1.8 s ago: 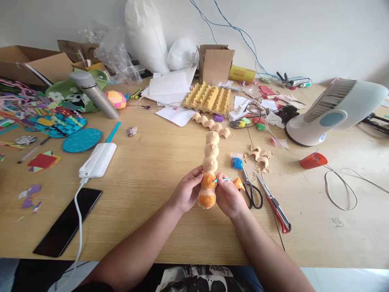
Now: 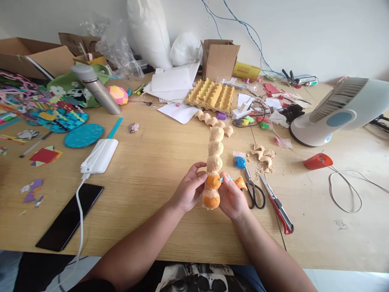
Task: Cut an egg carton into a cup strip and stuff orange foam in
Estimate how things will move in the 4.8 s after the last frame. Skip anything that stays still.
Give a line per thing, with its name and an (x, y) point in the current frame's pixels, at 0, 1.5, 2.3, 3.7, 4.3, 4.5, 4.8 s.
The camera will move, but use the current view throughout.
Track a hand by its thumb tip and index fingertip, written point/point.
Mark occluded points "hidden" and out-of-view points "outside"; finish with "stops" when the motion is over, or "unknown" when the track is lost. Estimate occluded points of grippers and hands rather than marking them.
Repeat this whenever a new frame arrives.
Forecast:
right hand: (225, 177)/(223, 179) (225, 176)/(224, 180) (225, 176)/(223, 180) (216, 182)/(220, 185) (217, 180)/(220, 183) (219, 180)/(220, 182) (220, 179)/(222, 182)

